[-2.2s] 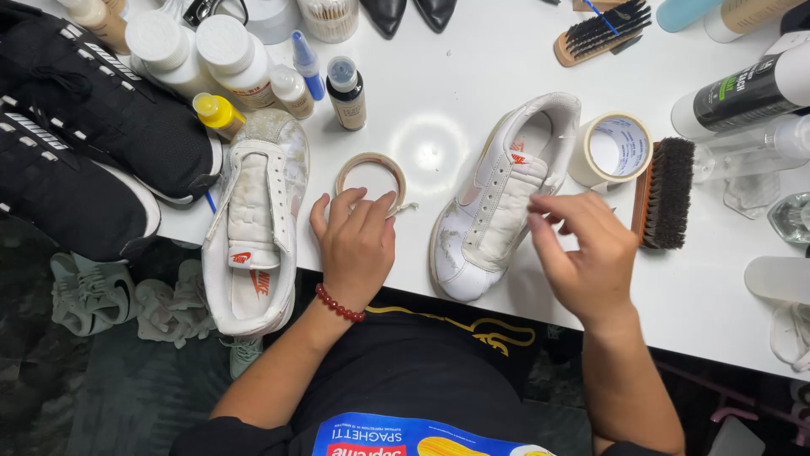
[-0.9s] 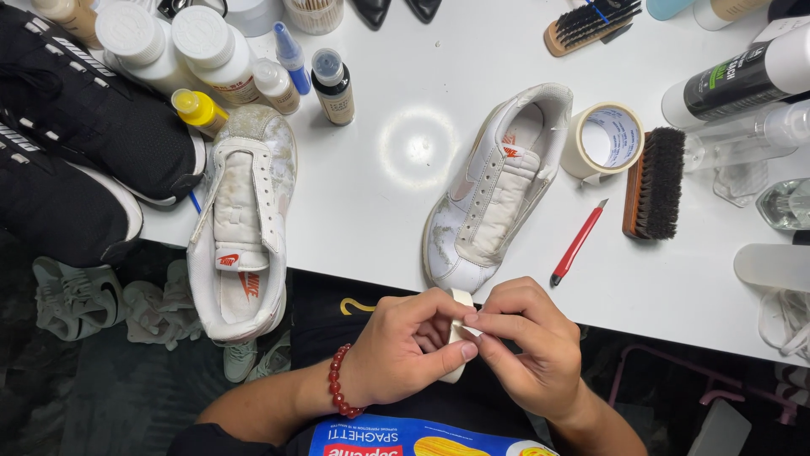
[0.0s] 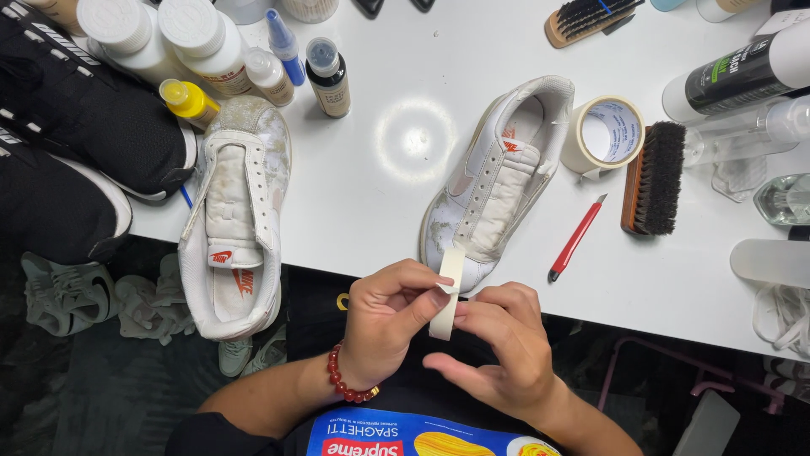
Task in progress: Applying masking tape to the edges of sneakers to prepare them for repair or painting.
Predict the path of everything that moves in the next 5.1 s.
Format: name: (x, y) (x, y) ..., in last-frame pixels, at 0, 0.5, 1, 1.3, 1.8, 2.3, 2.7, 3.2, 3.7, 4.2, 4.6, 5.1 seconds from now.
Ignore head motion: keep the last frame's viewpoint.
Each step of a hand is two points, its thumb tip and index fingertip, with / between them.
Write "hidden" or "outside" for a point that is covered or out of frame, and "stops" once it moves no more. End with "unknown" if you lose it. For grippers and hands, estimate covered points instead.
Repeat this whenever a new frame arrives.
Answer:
narrow masking tape roll: (447, 296) (593, 287) (595, 275) (619, 326) (542, 316) (506, 312) (499, 315) (501, 315) (501, 319) (508, 318) (537, 306) (537, 304)
white Nike sneaker with pink swoosh: (496, 184) (496, 184) (473, 185) (464, 252) (455, 249) (442, 251) (437, 252) (435, 252) (439, 252) (442, 252) (435, 250) (435, 252)
left hand: (440, 296)/(447, 286) (449, 303)/(412, 234) (429, 262)/(396, 198) (397, 330)/(410, 264) (371, 323)/(405, 293) (423, 307)/(401, 288) (424, 317)/(413, 288) (416, 312)/(409, 280) (403, 309)/(398, 300) (405, 312)/(394, 306) (395, 306)/(386, 302) (388, 308)/(372, 308)
right hand: (424, 365)/(454, 315) (611, 321)/(621, 292) (608, 279)/(617, 263) (620, 386)/(651, 315) (493, 346)/(526, 326) (458, 354)/(470, 333) (449, 351)/(459, 328) (456, 348)/(456, 341) (458, 351)/(451, 362) (468, 356)/(455, 341) (488, 330)/(471, 294) (515, 326)/(459, 300)

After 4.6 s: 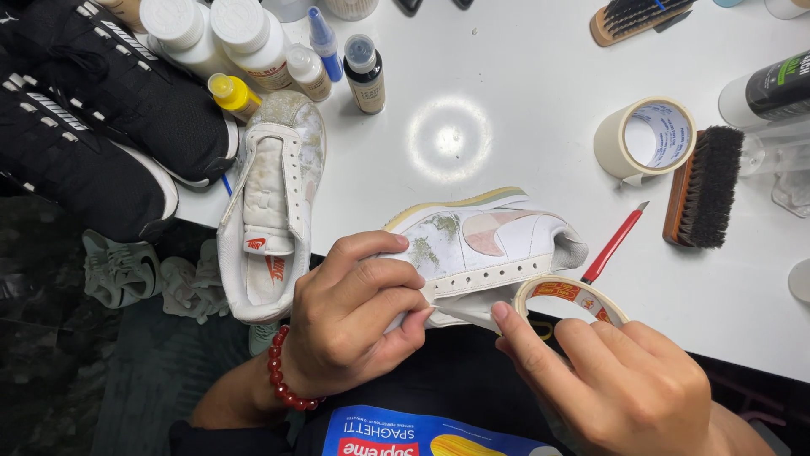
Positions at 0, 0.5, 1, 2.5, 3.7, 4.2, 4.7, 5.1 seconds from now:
narrow masking tape roll: (570, 322) (570, 320) (594, 320) (598, 288) (589, 283) (602, 273) (598, 275) (601, 268)
white Nike sneaker with pink swoosh: (468, 256) (469, 258) (462, 257) (526, 225) stops
left hand: (423, 308)/(414, 303) (416, 309)/(400, 308) (407, 298)/(403, 250) (504, 266)/(516, 233) (500, 253)/(499, 249) (500, 252)/(500, 248) (492, 244)/(493, 240) (493, 244)/(493, 239)
right hand: (516, 341)/(502, 303) (544, 339)/(488, 307) (586, 371)/(533, 318) (558, 308)/(559, 276) (542, 307)/(545, 275) (552, 294)/(537, 265) stops

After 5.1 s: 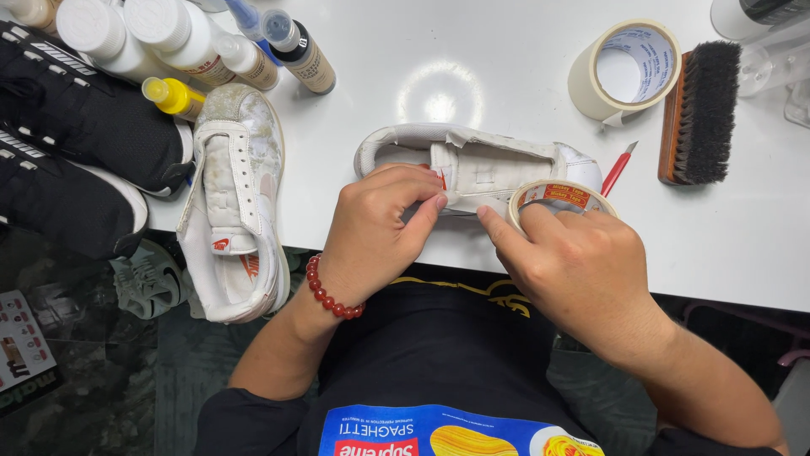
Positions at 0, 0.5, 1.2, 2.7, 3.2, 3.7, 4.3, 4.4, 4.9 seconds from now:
narrow masking tape roll: (561, 205) (561, 194) (584, 229) (537, 292) (526, 277) (549, 208) (535, 170) (542, 178) (499, 209)
white Nike sneaker with pink swoosh: (476, 176) (475, 172) (480, 201) (467, 153) (461, 112) (470, 104) (465, 102) stops
left hand: (440, 198)/(439, 193) (442, 197)/(436, 192) (479, 125)/(465, 124) (533, 91)/(518, 98) (534, 34)/(521, 41) outside/(533, 8) outside/(515, 15) outside/(521, 8) (510, 9)/(501, 31)
right hand: (508, 240)/(489, 212) (515, 232)/(491, 201) (558, 254)/(557, 211) (576, 305)/(596, 232) (527, 288)/(540, 225) (549, 177)/(542, 130) (525, 131)/(521, 141) (534, 130)/(527, 139) (515, 140)/(504, 149)

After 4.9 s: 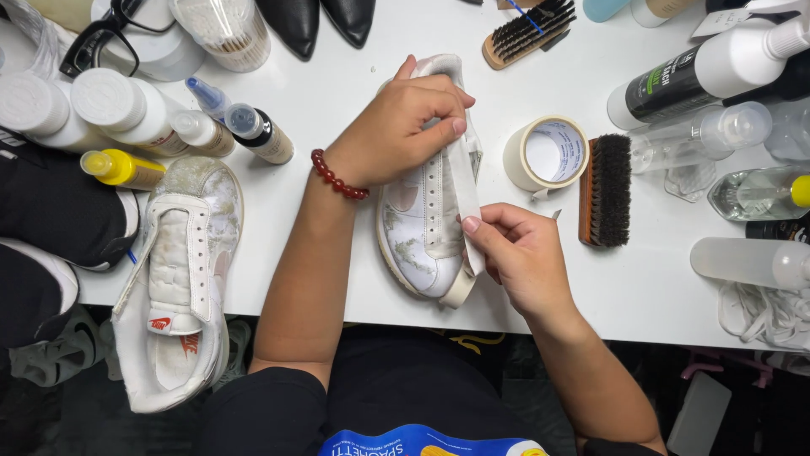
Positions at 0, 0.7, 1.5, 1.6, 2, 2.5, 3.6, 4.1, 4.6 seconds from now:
narrow masking tape roll: (461, 284) (436, 279) (466, 331) (464, 331) (465, 331) (467, 325) stops
white Nike sneaker with pink swoosh: (425, 190) (426, 177) (406, 244) (401, 252) (389, 262) (386, 259) (387, 253) stops
left hand: (461, 120)/(454, 133) (409, 115)/(449, 89) (413, 243)/(410, 217) (400, 251)/(396, 233) (385, 251)/(382, 235) (377, 226)/(374, 224) (371, 215)/(373, 213) stops
right hand: (471, 223)/(461, 229) (451, 235)/(434, 233) (466, 254)/(448, 263) (445, 249)/(434, 262) (417, 251)/(415, 270) (412, 247)/(416, 265) (415, 242)/(433, 267) stops

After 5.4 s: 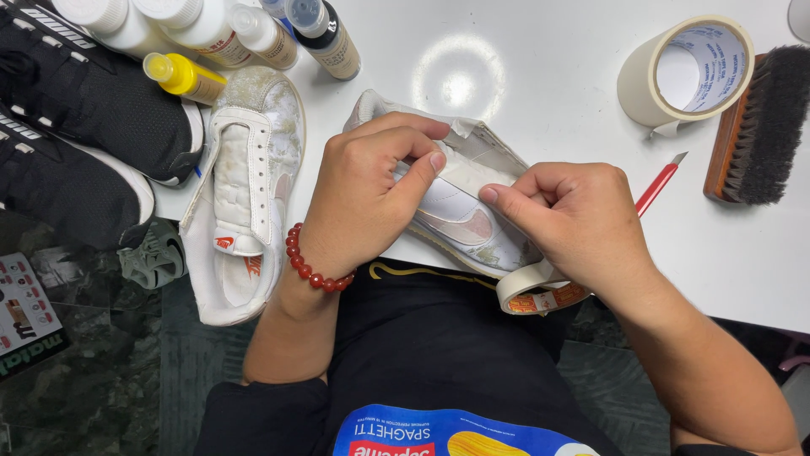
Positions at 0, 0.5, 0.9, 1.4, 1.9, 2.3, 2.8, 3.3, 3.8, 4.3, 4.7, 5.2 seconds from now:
narrow masking tape roll: (540, 290) (539, 292) (538, 295) (538, 294) (535, 294) (532, 290) (541, 280) (540, 280) (540, 276) (545, 282) (599, 295) (621, 258)
white Nike sneaker with pink swoosh: (453, 196) (452, 197) (453, 197) (451, 199) (450, 197) (448, 195) (456, 186) (458, 185) (461, 181) (477, 187) (481, 192) (480, 193)
left hand: (438, 154)/(439, 160) (439, 159)/(439, 150) (440, 167)/(436, 136) (438, 170)/(440, 167) (439, 195)/(444, 174) (434, 186)/(438, 170) (466, 142)/(455, 152) (474, 150)/(449, 153) (477, 141)/(452, 149) (495, 149)/(449, 153) (482, 172)/(441, 168) (487, 187)/(440, 167)
right hand: (489, 193)/(504, 213) (486, 193)/(504, 211) (485, 198)/(504, 221) (487, 196)/(503, 216) (486, 199)/(498, 217) (484, 200)/(497, 215) (500, 181)/(508, 196) (497, 180)/(518, 196) (519, 183)/(532, 200) (538, 296)/(575, 251) (591, 292)/(585, 260) (595, 272)/(563, 232)

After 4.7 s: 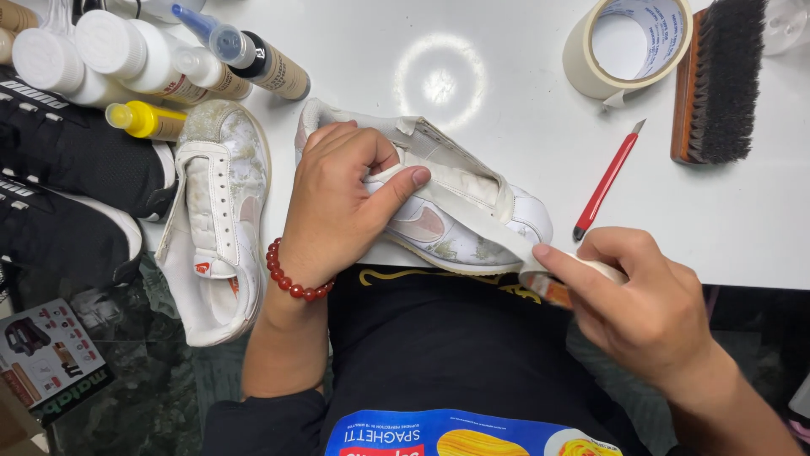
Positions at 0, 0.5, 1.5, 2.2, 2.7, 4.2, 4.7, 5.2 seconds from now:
narrow masking tape roll: (567, 281) (581, 241) hidden hidden (611, 181) (616, 190) (637, 192) (659, 198)
white Nike sneaker with pink swoosh: (428, 195) (430, 196) (430, 189) (451, 223) (466, 267) (466, 260) (472, 263) (477, 269)
left hand: (425, 175)/(386, 177) (436, 189)/(387, 177) (428, 160)/(431, 149) (426, 218)/(436, 203) (437, 281)/(443, 280) (462, 259)/(465, 264) (471, 269)/(471, 270) (476, 264)/(474, 275)
right hand: (563, 278)/(544, 247) (559, 258)/(519, 222) (551, 238)/(520, 203) (566, 246)/(532, 216) (579, 261)/(526, 235) (578, 270)/(573, 246) (577, 274)/(579, 253) (585, 284)/(603, 269)

